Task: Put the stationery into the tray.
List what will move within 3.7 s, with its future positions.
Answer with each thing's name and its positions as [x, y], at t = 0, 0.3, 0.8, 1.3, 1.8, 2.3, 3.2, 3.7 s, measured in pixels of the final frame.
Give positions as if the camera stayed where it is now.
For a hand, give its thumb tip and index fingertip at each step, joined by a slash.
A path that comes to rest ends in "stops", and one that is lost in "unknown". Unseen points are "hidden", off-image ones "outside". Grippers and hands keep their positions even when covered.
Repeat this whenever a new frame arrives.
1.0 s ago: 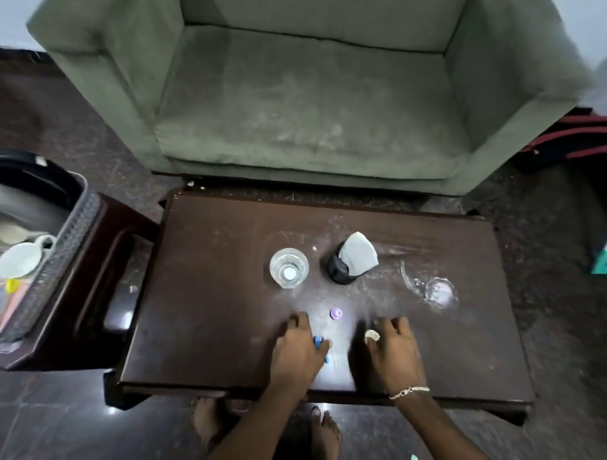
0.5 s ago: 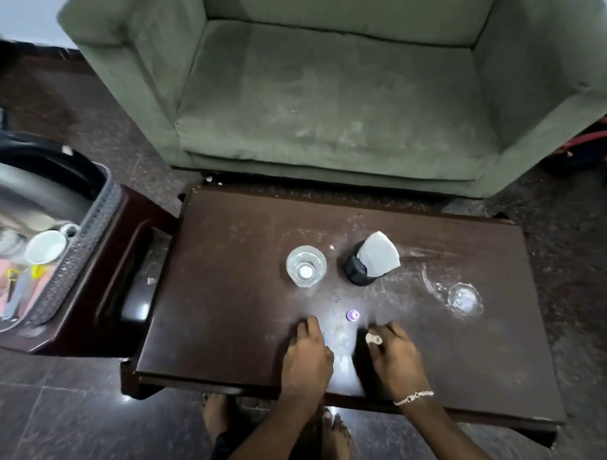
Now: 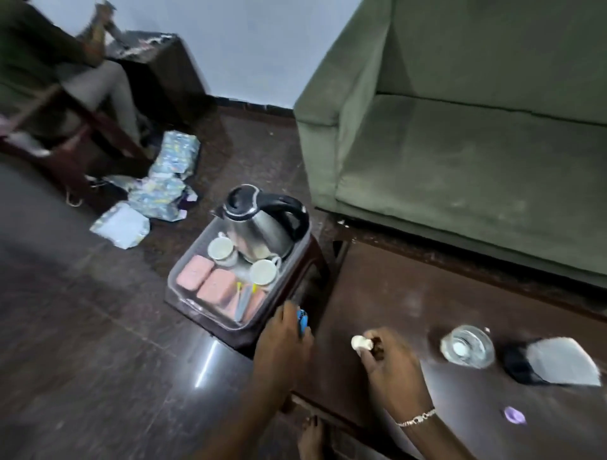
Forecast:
small blue stapler: [303, 321] [211, 286] [206, 283] stops
small cream round eraser: [361, 343] [267, 289] [217, 271] [219, 276] [219, 276] [219, 276] [219, 276] hidden
small purple sharpener: [514, 414] [514, 414] [514, 414] [514, 414] [514, 414] [515, 419] [375, 354] [219, 285]
left hand: [309, 331]/[300, 316] [216, 292]/[206, 280] [208, 285]/[198, 282] [209, 289]/[199, 275] [361, 345]/[353, 332] [528, 430]/[522, 402] [380, 353]/[379, 353] [210, 286]/[211, 280]
right hand: [360, 349]/[364, 345] [267, 293]/[264, 286] [214, 273]/[213, 265] [222, 277]/[219, 262] [395, 378]/[396, 361] [559, 458]/[556, 439] [388, 369]/[382, 345] [225, 291]/[214, 277]

